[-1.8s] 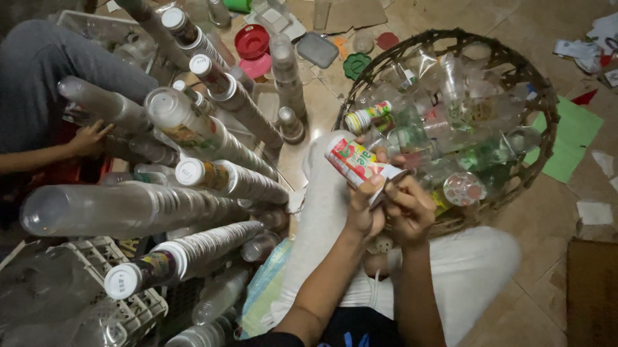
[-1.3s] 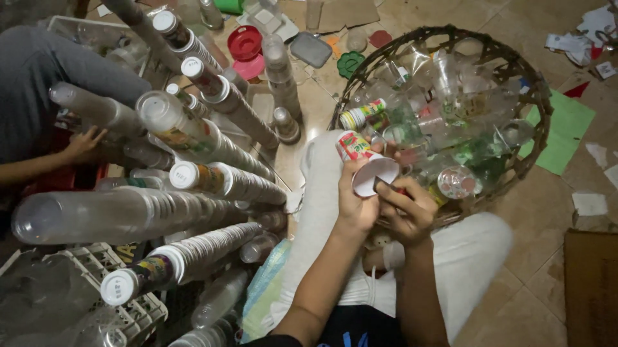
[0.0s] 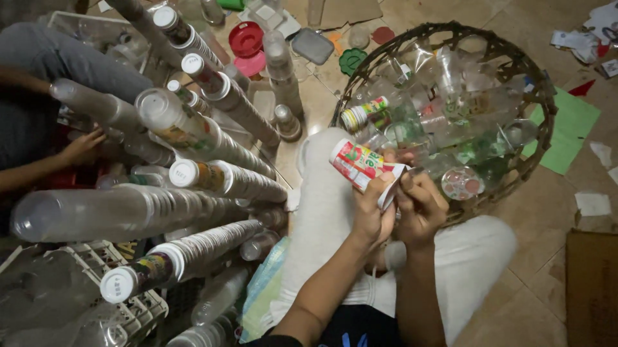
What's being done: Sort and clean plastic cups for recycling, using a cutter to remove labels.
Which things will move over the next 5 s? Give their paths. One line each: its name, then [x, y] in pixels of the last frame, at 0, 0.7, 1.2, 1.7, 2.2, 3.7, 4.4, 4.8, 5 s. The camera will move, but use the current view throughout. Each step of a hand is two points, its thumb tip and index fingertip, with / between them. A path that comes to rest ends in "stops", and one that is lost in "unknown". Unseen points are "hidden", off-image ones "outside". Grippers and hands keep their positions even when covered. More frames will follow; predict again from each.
pink and yellow Ale-Ale plastic cup: [367, 171] [365, 161] [364, 158] [369, 183] [357, 179] [376, 198] [386, 195] [397, 192] [378, 167]
red-handled cutter: [406, 177] [405, 165] [412, 182] [413, 196] [414, 214] hidden hidden [459, 206] [468, 215]
left hand: [390, 175]/[380, 153] [371, 161]/[379, 139] [355, 151]/[367, 137] [392, 216]/[378, 144] [388, 186]/[345, 144] [420, 203]/[381, 170] [426, 205]/[377, 162] [439, 199]/[391, 157] [402, 172]/[379, 140]
right hand: [397, 189]/[397, 179] [402, 174]/[404, 162] [407, 190]/[411, 177] [411, 221]/[411, 213] [392, 230]/[387, 213] [419, 225]/[415, 220] [427, 221]/[427, 217] [463, 207]/[474, 187] [473, 205]/[473, 169]

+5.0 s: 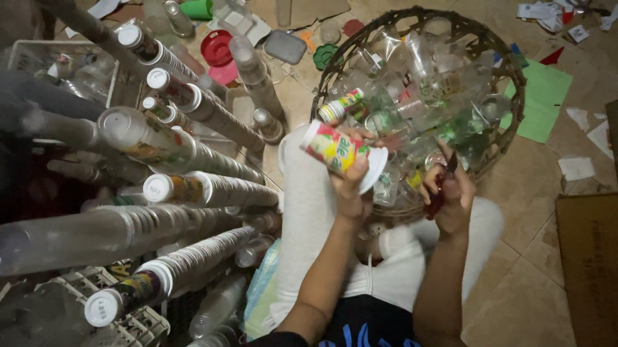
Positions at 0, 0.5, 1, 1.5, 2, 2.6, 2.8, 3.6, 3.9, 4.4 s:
pink and yellow Ale-Ale plastic cup: [344, 154] [381, 154] [379, 141] [372, 152] [346, 160] [351, 170] [347, 167] [332, 157] [327, 158] [325, 157]
red-handled cutter: [441, 188] [439, 192] [428, 205] [412, 193] hidden hidden hidden hidden hidden hidden
left hand: [366, 155]/[342, 127] [370, 157]/[381, 135] [350, 119]/[393, 98] [359, 128]/[366, 121] [335, 135]/[336, 132] [341, 144]/[345, 140] [338, 144]/[338, 141] [330, 138]/[331, 139] [326, 140]/[329, 139] [322, 139]/[324, 137]
right hand: [445, 177]/[442, 142] [444, 176]/[438, 178] [439, 195]/[449, 170] [402, 207]/[397, 188] [415, 178]/[414, 161] [401, 180]/[399, 167] [407, 194]/[401, 182] [419, 160]/[418, 151] [358, 222]/[348, 208] unknown

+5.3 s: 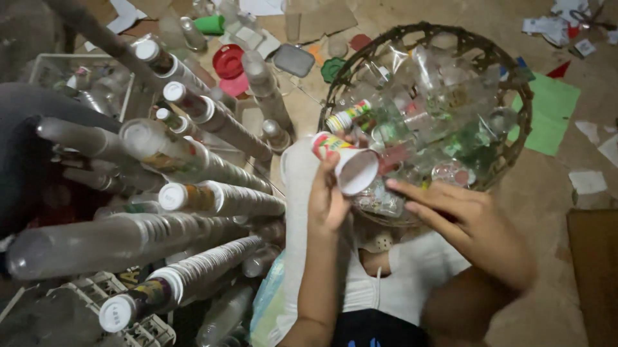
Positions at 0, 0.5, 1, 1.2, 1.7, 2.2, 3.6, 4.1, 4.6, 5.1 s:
pink and yellow Ale-Ale plastic cup: [345, 162] [340, 172] [348, 172] [347, 172] [333, 171] [327, 176] [364, 180] [370, 179] [370, 179] [351, 180]
red-handled cutter: hidden [372, 200] [401, 198] [402, 191] [412, 188] [373, 209] [410, 205] [411, 204] [413, 195] [398, 207]
left hand: [333, 152]/[344, 137] [330, 155]/[338, 149] [342, 154]/[352, 151] [343, 155]/[352, 153] [313, 153]/[327, 151] [320, 165]/[324, 153] [357, 158]/[362, 159] [363, 159]/[368, 160] [357, 160]/[370, 159] [343, 167]/[351, 158]
right hand: [410, 210]/[391, 189] [377, 213]/[366, 203] [377, 205]/[370, 195] [382, 198]/[376, 186] [397, 190]/[397, 178] [368, 216]/[362, 206] [395, 212]/[389, 202] [399, 209]/[395, 200] [401, 200]/[398, 189] [386, 216]/[380, 206]

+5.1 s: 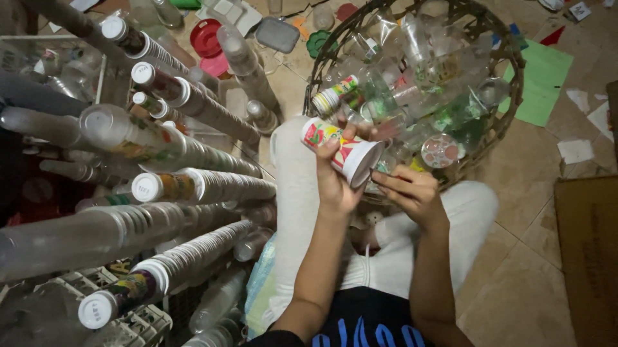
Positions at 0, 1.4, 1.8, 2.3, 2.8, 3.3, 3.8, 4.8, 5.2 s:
pink and yellow Ale-Ale plastic cup: [342, 151] [355, 145] [348, 149] [330, 150] [344, 150] [346, 145] [332, 161] [336, 136] [314, 135]
red-handled cutter: [391, 177] [399, 171] [396, 164] [376, 185] [401, 177] [386, 176] [380, 185] [394, 168] [389, 160]
left hand: [333, 137]/[341, 128] [349, 130]/[362, 123] [341, 131]/[355, 126] [317, 140]/[326, 124] [341, 137]/[356, 133] [336, 137]/[344, 117] [318, 148]/[323, 141] [310, 123]/[325, 118] [298, 127]/[309, 117]
right hand: [379, 187]/[373, 177] [386, 179]/[381, 168] [385, 170]/[381, 158] [369, 192]/[360, 182] [382, 181]/[378, 167] [382, 185]/[375, 174] [375, 195]/[366, 185] [378, 172]/[383, 158] [371, 171]/[386, 169]

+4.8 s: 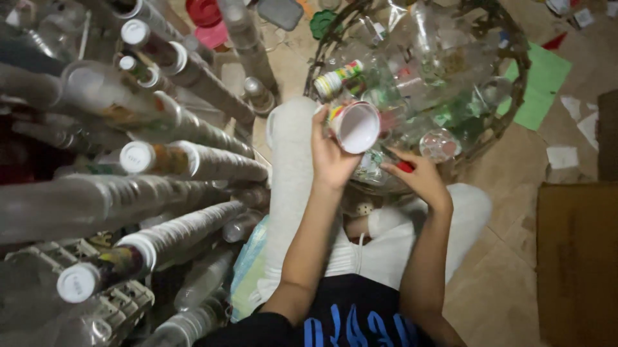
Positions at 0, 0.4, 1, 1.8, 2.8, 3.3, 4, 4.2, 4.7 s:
pink and yellow Ale-Ale plastic cup: [351, 124] [336, 117] [150, 230] [124, 266] [117, 278] stops
red-handled cutter: [402, 164] [395, 156] [361, 154] [361, 147] [393, 136] [405, 126] [396, 126] [403, 118] [280, 159]
left hand: [325, 107]/[342, 104] [315, 110]/[326, 101] [178, 231]/[90, 241] [151, 241]/[101, 256] outside [130, 205]/[15, 230] [168, 195]/[45, 183] [174, 200]/[69, 188] [204, 216]/[109, 211]
right hand: [386, 166]/[392, 153] [375, 165]/[389, 164] [350, 158]/[360, 158] [350, 152]/[354, 149] [379, 134]/[375, 134] [389, 125]/[387, 124] [385, 127]/[381, 127] [390, 114]/[390, 112] [251, 159]/[244, 150]

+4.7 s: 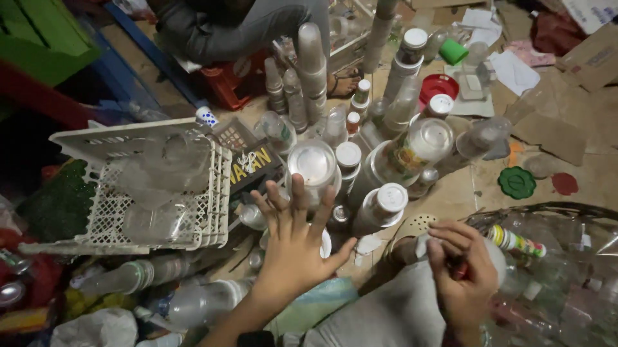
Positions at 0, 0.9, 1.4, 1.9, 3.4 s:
red-handled cutter: [459, 268] [388, 249] [392, 234] outside outside
short stack of green and yellow labeled cups: [518, 242] [518, 242] [518, 242] [518, 242] [495, 289]
left hand: [356, 240]/[331, 186] [345, 245]/[298, 192] [287, 235]/[283, 236] [483, 345]/[473, 329] [467, 285]/[490, 269]
right hand: [432, 243]/[436, 234] [372, 229]/[375, 220] [373, 224]/[380, 198] outside outside

